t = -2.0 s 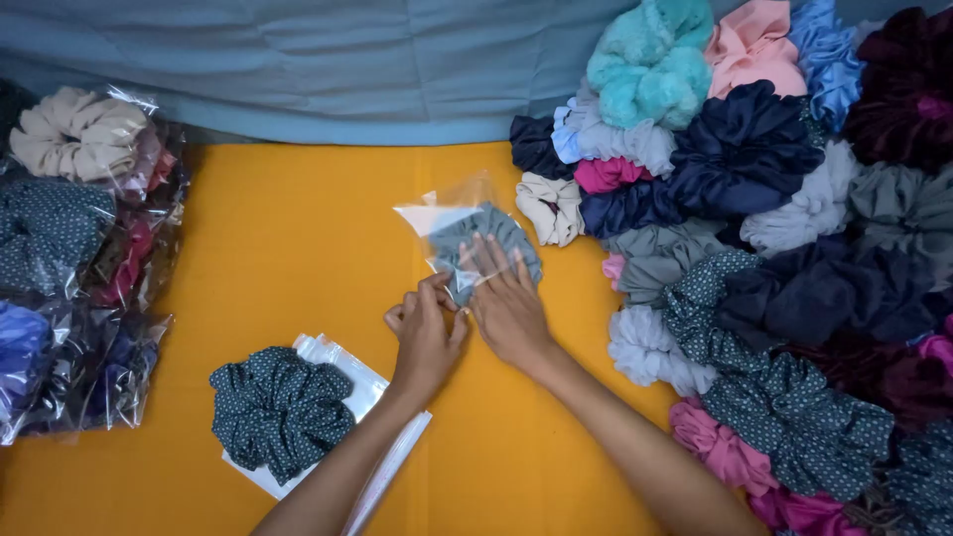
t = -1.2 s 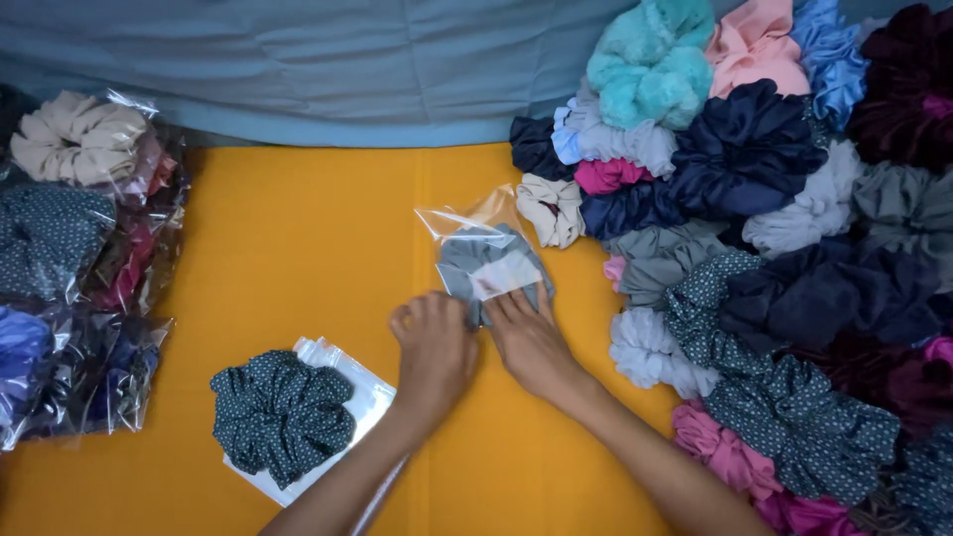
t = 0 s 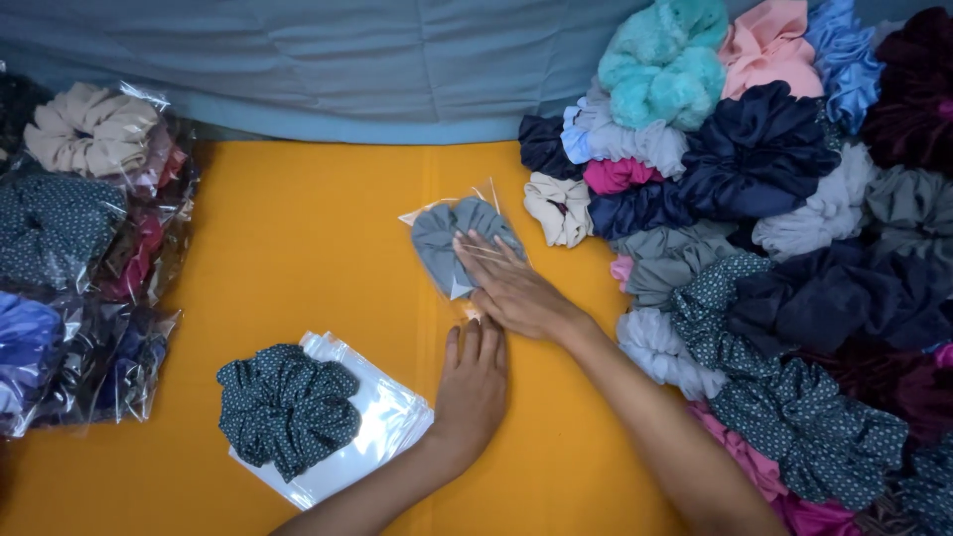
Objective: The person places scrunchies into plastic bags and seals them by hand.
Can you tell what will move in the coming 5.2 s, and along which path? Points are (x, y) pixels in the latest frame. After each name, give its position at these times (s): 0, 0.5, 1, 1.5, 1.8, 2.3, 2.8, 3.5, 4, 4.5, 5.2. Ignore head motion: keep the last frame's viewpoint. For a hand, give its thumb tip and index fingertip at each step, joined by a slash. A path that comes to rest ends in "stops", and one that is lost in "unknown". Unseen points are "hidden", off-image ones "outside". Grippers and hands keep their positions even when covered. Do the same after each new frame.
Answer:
gray scrunchie in clear plastic bag: (466, 247) (463, 245) (463, 243) (462, 241) (462, 241) (463, 242) (459, 243) (472, 253) (482, 255) (481, 254) (488, 258)
left hand: (497, 368)/(490, 324) (497, 371)/(488, 322) (493, 377)/(486, 334) (496, 375)/(487, 324) (496, 375)/(487, 328) (495, 378)/(486, 330) (495, 377)/(487, 327) (493, 376)/(487, 330) (491, 322)/(489, 307) (496, 298)/(518, 249) (482, 325)/(501, 290)
right hand: (478, 293)/(460, 242) (469, 278)/(455, 230) (470, 287)/(454, 235) (449, 272)/(449, 222) (460, 282)/(457, 234) (470, 300)/(465, 250) (465, 271)/(482, 225) (550, 290)/(544, 279) (540, 284)/(554, 263) (543, 289)/(546, 270) (551, 293)/(540, 289)

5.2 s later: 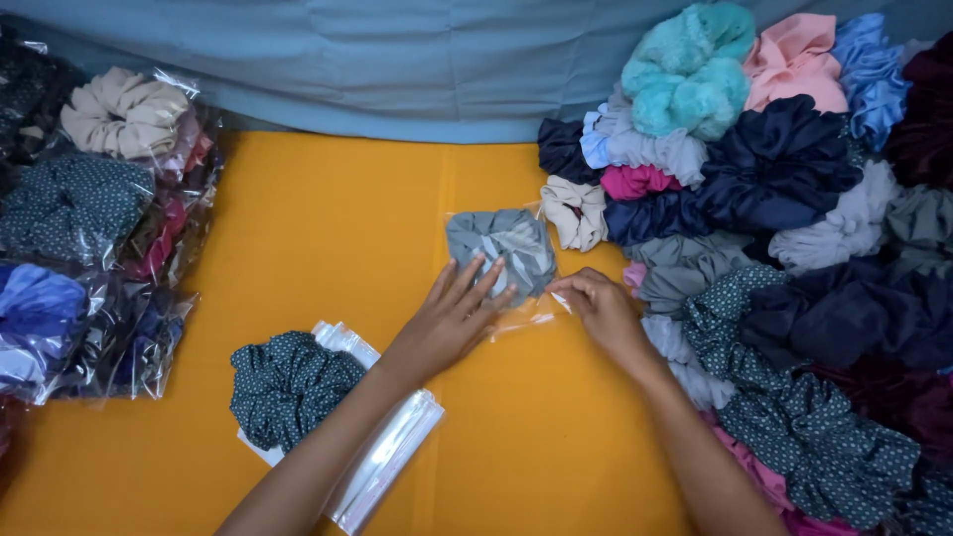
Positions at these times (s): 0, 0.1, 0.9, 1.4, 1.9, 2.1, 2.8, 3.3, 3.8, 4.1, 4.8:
gray scrunchie in clear plastic bag: (502, 259) (498, 259) (500, 265) (499, 264) (501, 266) (498, 266) (500, 276) (516, 312) stops
left hand: (493, 325)/(514, 291) (476, 333)/(485, 308) (461, 327)/(462, 328) (461, 326)/(452, 322) (458, 315)/(444, 313) (457, 312)/(461, 312) (457, 314)/(455, 313) (469, 272)/(460, 264) (470, 271)/(455, 270) (471, 265)/(460, 264) (474, 269)/(467, 266)
right hand: (563, 297)/(552, 293) (573, 304)/(547, 297) (556, 309)/(555, 308) (555, 302)/(556, 295) (561, 300)/(558, 301) (556, 300)/(543, 297) (555, 296)/(544, 287) (564, 265)/(562, 247) (557, 270)/(558, 258) (561, 264)/(562, 251) (567, 272)/(559, 264)

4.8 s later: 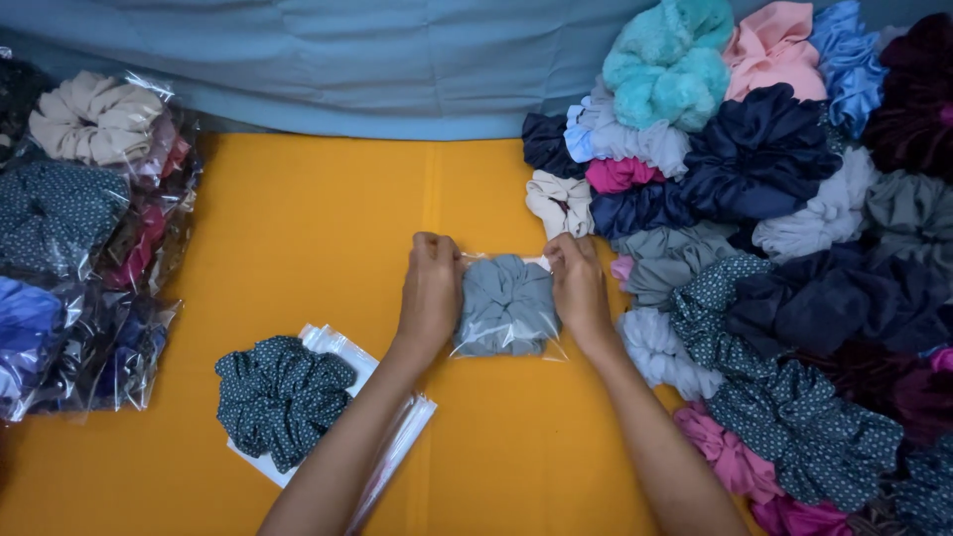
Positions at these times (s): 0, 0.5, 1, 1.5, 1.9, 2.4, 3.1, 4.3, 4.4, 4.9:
left hand: (461, 264)/(454, 262) (518, 294)/(509, 254) (517, 299)/(509, 256) (511, 301)/(508, 257) (511, 302)/(508, 257) (511, 297)/(509, 259) (501, 300)/(500, 274) (507, 303)/(495, 275) stops
right hand: (555, 264)/(547, 256) (554, 265)/(545, 257) (548, 258)/(544, 253) (513, 293)/(526, 253) (517, 293)/(526, 254) (520, 295)/(525, 256) (518, 298)/(521, 263) (518, 303)/(521, 260) (518, 302)/(521, 259) (523, 307)/(529, 270)

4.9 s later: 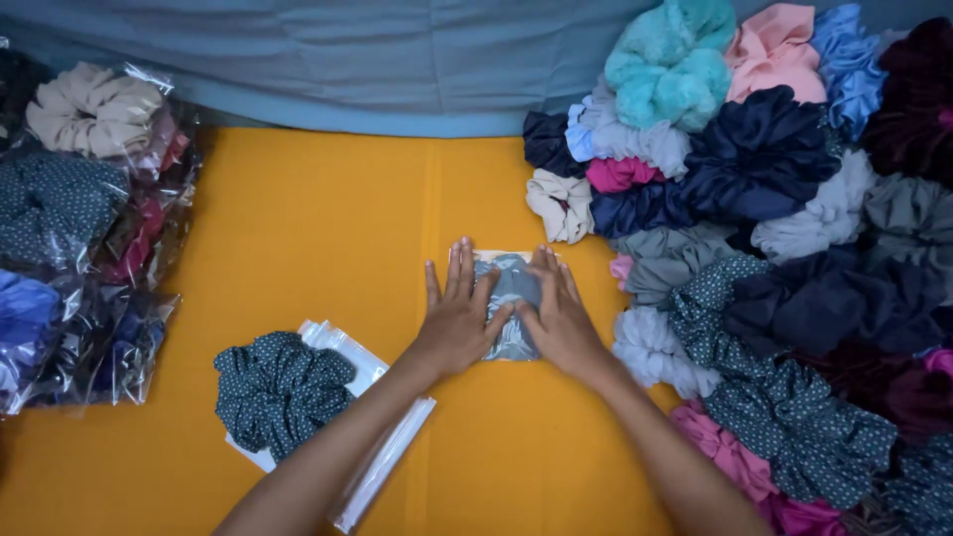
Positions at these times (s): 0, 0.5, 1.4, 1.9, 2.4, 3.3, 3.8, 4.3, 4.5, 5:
gray scrunchie in clear plastic bag: (508, 305) (494, 310) (310, 217) (243, 172) (231, 171) (246, 172) stops
empty clear plastic bag: hidden hidden hidden hidden hidden hidden (381, 426) (405, 392) (436, 349) (438, 313)
left hand: (508, 305)/(494, 274) (489, 353)/(479, 301) (279, 253)/(279, 212) (230, 215)/(212, 162) (211, 206)/(198, 161) (320, 345)/(328, 326) (316, 350)/(329, 331) (316, 355)/(328, 332) (317, 355)/(329, 332) (334, 363)/(348, 328)
right hand: (521, 304)/(527, 266) (516, 353)/(509, 287) (317, 247)/(312, 191) (250, 200)/(249, 147) (241, 198)/(240, 146) (349, 357)/(342, 332) (346, 358)/(347, 349) (372, 327)/(370, 317) (415, 291)/(412, 281) (461, 263)/(461, 247)

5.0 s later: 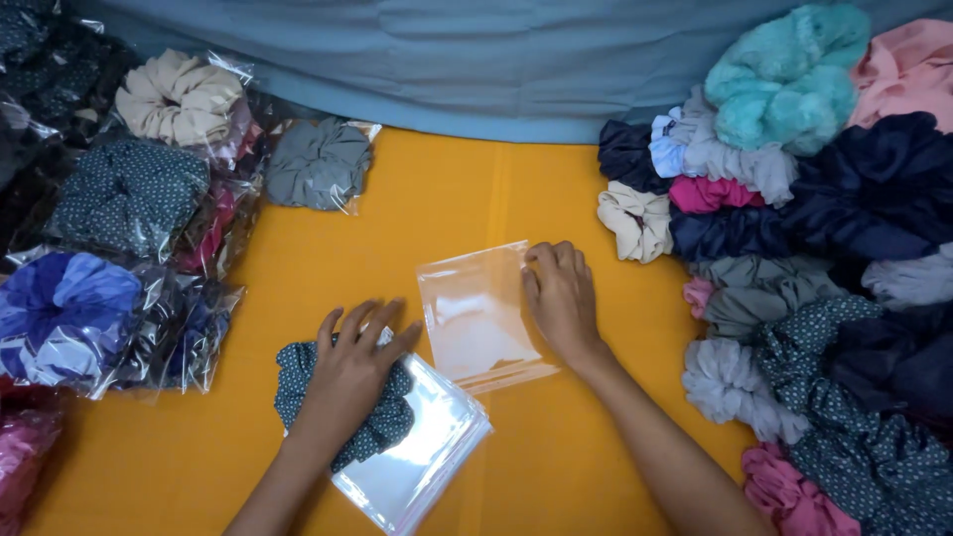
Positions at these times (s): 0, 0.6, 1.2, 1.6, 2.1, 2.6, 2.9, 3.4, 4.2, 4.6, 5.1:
empty clear plastic bag: (485, 317) (470, 313) (463, 307) stops
navy satin scrunchie: (864, 191) (864, 191) (880, 180) (846, 192) (821, 201) (609, 280) (555, 308) (549, 328) (540, 329) (542, 331) (548, 347)
left hand: (396, 362)/(412, 329) (486, 330)/(499, 303) (858, 225)/(930, 200) (886, 200)/(912, 123) (897, 210)/(897, 143) (638, 285)/(643, 246) (559, 302)/(565, 274) (530, 314)/(536, 288) (549, 348)/(547, 329) (538, 328)/(516, 310) (525, 343)/(525, 298)
right hand: (529, 273)/(531, 257) (660, 238)/(660, 217) (952, 199)/outside (886, 215)/outside (900, 213)/outside (667, 276)/(691, 230) (589, 302)/(596, 263) (573, 312)/(567, 282) (564, 355)/(558, 302) (563, 304)/(553, 272) (562, 303)/(545, 293)

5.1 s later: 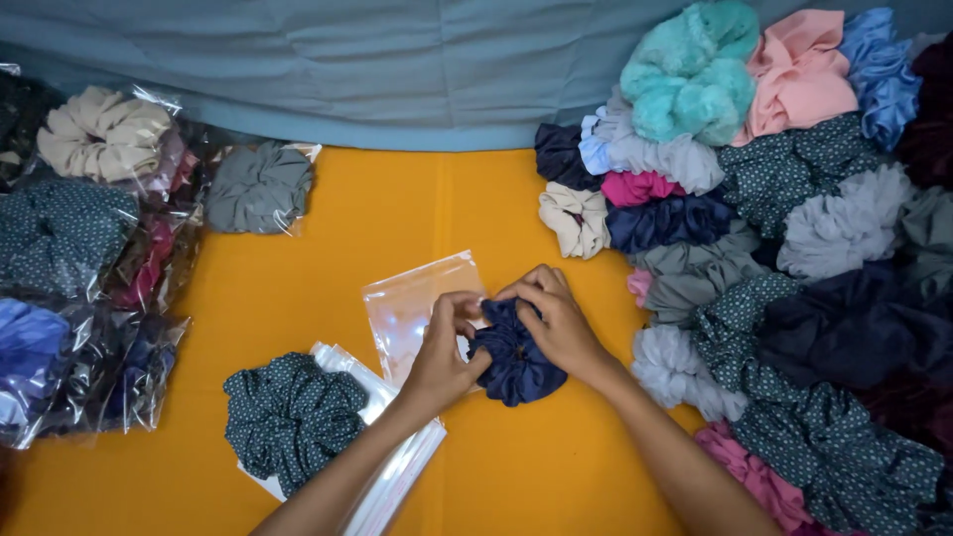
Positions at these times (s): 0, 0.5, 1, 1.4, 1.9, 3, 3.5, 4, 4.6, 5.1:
left hand: (483, 350)/(478, 306) (514, 341)/(499, 305) (503, 337)/(510, 313) (503, 340)/(515, 328) (498, 331)/(497, 323) (489, 377)/(502, 371) (502, 379)/(502, 371) (501, 369)/(502, 355) (505, 364)/(513, 334) (510, 363)/(514, 322)
right hand: (516, 307)/(499, 299) (532, 314)/(538, 305) (522, 337)/(515, 316) (528, 319)/(526, 310) (534, 331)/(519, 287) (519, 417)/(501, 387) (530, 403)/(508, 375) (551, 377)/(537, 361) (548, 321)/(560, 277) (551, 313)/(556, 291)

